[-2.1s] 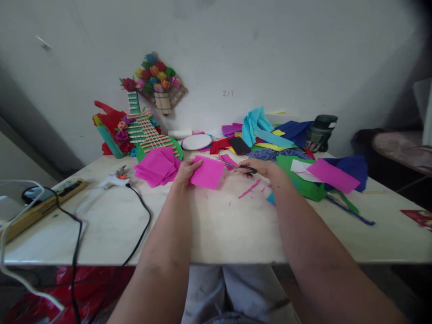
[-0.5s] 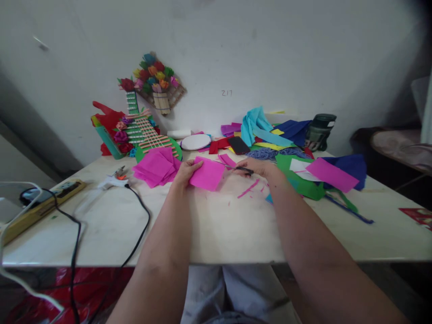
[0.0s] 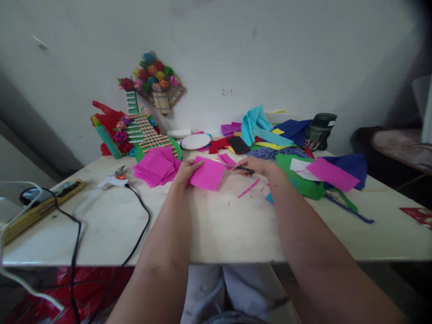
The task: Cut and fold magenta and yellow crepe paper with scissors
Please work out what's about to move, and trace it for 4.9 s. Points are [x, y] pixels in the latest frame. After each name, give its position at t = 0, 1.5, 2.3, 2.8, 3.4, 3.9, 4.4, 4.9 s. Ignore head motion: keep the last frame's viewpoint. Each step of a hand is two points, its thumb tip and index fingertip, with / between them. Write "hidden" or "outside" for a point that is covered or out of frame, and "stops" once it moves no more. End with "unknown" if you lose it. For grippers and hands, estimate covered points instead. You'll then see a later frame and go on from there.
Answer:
black-handled scissors: [239, 168] [230, 170] [229, 169] [228, 169] stops
right hand: [234, 173]/[233, 174] [227, 175]/[225, 173] [226, 175]/[225, 173] [225, 176]/[224, 173] [224, 176]/[223, 172] stops

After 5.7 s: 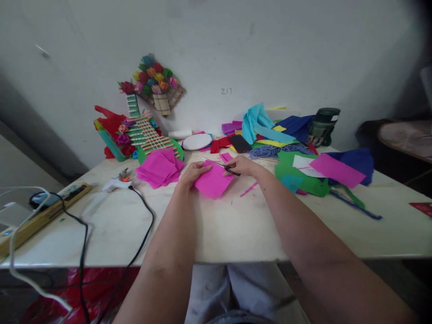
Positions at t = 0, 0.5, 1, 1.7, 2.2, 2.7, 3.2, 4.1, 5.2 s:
black-handled scissors: [225, 167] [224, 167] [224, 168] [224, 167] [237, 162] [235, 168] [234, 175] stops
magenta paper square: [214, 181] [214, 181] [215, 181] [216, 182] [212, 172] [211, 169] stops
folded magenta crepe paper: [215, 183] [216, 183] [216, 183] [216, 184] [212, 174] [211, 171] stops
left hand: [213, 167]/[214, 169] [213, 168]/[215, 169] [214, 168]/[215, 169] [215, 169]/[216, 170] [208, 161]/[208, 162] [206, 159]/[205, 159] [203, 157]/[203, 158] [207, 157]/[207, 159] [203, 156]/[202, 159]
right hand: [223, 175]/[221, 171] [222, 175]/[221, 172] [222, 175]/[221, 171] [221, 174]/[221, 169] [233, 165]/[238, 166] [232, 171]/[237, 169] [230, 169]/[229, 167] [225, 155]/[225, 160] [223, 156]/[224, 152]

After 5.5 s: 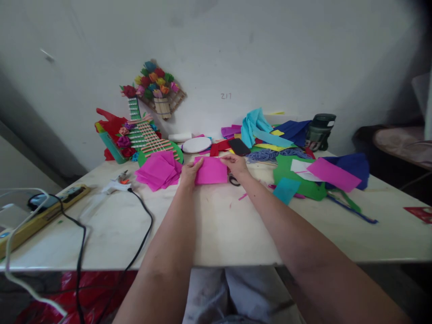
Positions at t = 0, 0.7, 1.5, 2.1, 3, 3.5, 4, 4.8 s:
magenta paper square: [212, 170] [221, 161] [224, 161] [225, 159] [215, 159] [206, 162] [206, 164] [203, 164]
folded magenta crepe paper: [211, 173] [207, 175] [175, 161] [161, 164] [163, 168] stops
wide magenta crepe strip: [228, 163] [228, 163] [228, 163] [228, 163] [228, 163] [228, 163] [230, 164] [260, 144]
left hand: [204, 160]/[203, 163] [203, 160]/[202, 164] [164, 160]/[170, 162] [155, 164]/[137, 167] [213, 160]/[213, 157] [204, 161]/[201, 158] [206, 161]/[202, 160] [201, 161]/[198, 160]
right hand: [221, 160]/[221, 159] [236, 153]/[234, 157] [237, 157]/[236, 159] [239, 156]/[238, 159] [227, 156]/[226, 156] [241, 157]/[238, 156] [238, 166]/[238, 168] [259, 154]/[258, 150]

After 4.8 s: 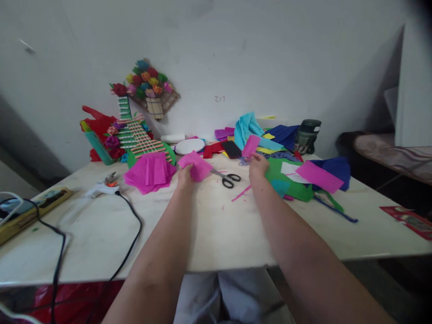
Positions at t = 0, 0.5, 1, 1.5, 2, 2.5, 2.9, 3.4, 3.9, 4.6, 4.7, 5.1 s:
black-handled scissors: [225, 177] [225, 177] [225, 177] [227, 171] [208, 173] [190, 169] [189, 172] [196, 177] [196, 178] [198, 180] [198, 179] [195, 175]
magenta paper square: [195, 167] [194, 166] [193, 166] [193, 166] [198, 165] [180, 164] [179, 165] [188, 167] [188, 169] [188, 169] [189, 169] [184, 166]
wide magenta crepe strip: [251, 147] [290, 165] stops
thin magenta paper sliver: [241, 193] [241, 193] [241, 193] [241, 193] [241, 193] [241, 193] [241, 193] [241, 193] [241, 193] [258, 178] [259, 179] [263, 181]
right hand: [251, 157]/[249, 153] [260, 158]/[277, 156] [225, 172]/[224, 165] [233, 172]/[229, 165] [215, 172]/[210, 156] [206, 172]/[204, 165] [201, 184]/[202, 175] [214, 167]/[219, 161] [214, 168]/[222, 163] [222, 184]/[220, 175] [232, 177]/[232, 169] [207, 192]/[208, 187]

